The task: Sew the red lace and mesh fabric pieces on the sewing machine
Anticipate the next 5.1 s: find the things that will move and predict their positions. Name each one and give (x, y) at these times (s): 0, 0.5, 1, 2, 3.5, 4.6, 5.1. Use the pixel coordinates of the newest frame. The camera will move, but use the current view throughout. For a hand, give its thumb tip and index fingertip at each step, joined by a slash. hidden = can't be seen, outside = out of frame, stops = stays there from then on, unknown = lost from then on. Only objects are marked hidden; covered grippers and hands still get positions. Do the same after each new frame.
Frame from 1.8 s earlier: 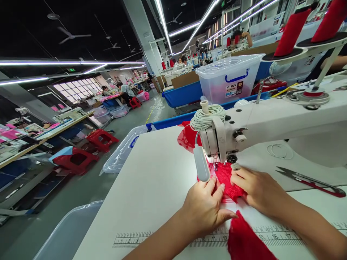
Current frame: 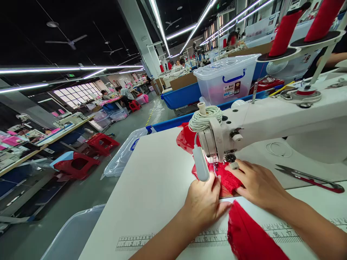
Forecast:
red lace and mesh fabric piece: (230, 185) (237, 212) (236, 212) (232, 208) (229, 191) (235, 214) (234, 214)
left hand: (234, 203)/(218, 184) (212, 182)/(221, 183) (220, 182)/(220, 188) (216, 176)/(210, 190) (229, 196)/(225, 199) (240, 215)/(225, 187) (242, 213)/(223, 184)
right hand: (242, 180)/(229, 174) (234, 182)/(227, 184) (229, 179)/(225, 178) (238, 170)/(233, 174) (240, 180)/(236, 188) (234, 179)/(236, 185) (237, 176)/(227, 178)

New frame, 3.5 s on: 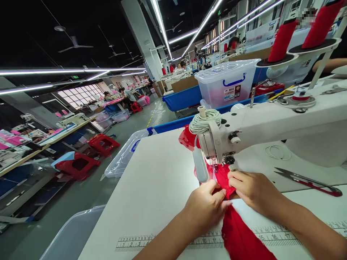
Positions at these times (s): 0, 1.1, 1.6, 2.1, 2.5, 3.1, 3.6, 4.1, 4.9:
red lace and mesh fabric piece: (229, 194) (234, 216) (233, 216) (233, 209) (230, 204) (228, 200) (227, 199) (229, 200) (230, 200)
left hand: (229, 198)/(225, 201) (239, 216)/(225, 189) (241, 215)/(222, 186) (245, 220)/(222, 183) (242, 212)/(221, 179) (244, 218)/(224, 180) (244, 217)/(225, 178) (243, 210)/(222, 176) (235, 203)/(220, 176)
right hand: (239, 183)/(235, 190) (233, 181)/(235, 187) (237, 178)/(227, 181) (237, 179)/(232, 185) (238, 176)/(234, 183) (231, 180)/(222, 184) (230, 180)/(222, 184) (231, 178)/(225, 184) (230, 178)/(227, 186)

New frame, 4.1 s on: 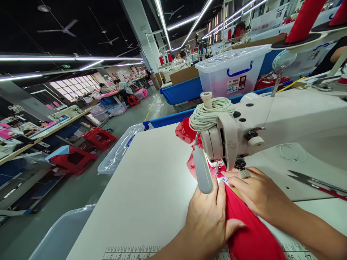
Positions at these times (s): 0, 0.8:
left hand: (253, 225)/(227, 180) (242, 213)/(224, 180)

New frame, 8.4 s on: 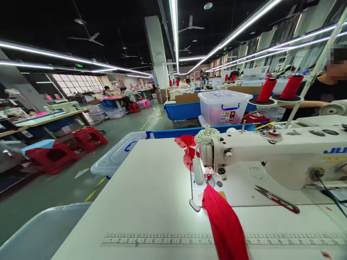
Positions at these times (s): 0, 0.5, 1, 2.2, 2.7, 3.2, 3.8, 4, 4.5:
red lace and mesh fabric piece: (218, 211) (218, 211) (218, 211) (216, 218) (201, 217) (207, 221) (217, 227) (212, 236) (218, 230)

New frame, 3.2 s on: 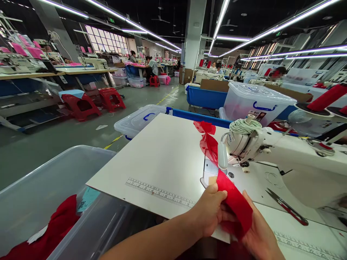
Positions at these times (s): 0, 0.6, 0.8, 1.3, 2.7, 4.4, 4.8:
red lace and mesh fabric piece: (232, 196) (234, 205) (227, 209) (232, 207) (238, 198) (235, 196) (241, 196)
left hand: (232, 195)/(233, 189) (224, 188)/(226, 190) (232, 183)/(226, 189) (222, 186)/(225, 182) (217, 175)/(221, 176) unknown
right hand: (242, 187)/(226, 196) (235, 191)/(233, 189) (230, 199)/(226, 195) (238, 191)/(237, 188) (233, 187)/(220, 178) (234, 184)/(221, 173) (230, 183)/(221, 174)

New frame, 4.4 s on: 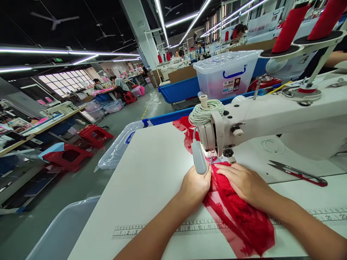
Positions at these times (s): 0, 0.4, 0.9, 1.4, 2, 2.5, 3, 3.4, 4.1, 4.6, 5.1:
red lace and mesh fabric piece: (232, 202) (235, 203) (235, 202) (234, 202) (232, 200) (235, 199) (234, 199) (233, 198) (232, 196) stops
right hand: (232, 178)/(214, 171) (226, 180)/(214, 173) (237, 181)/(220, 180) (237, 180)/(223, 181) (234, 175)/(217, 171) (238, 179)/(222, 182) (239, 180)/(221, 179) (238, 179)/(220, 177) (237, 177)/(217, 172) (236, 177)/(222, 179) (236, 177)/(226, 181)

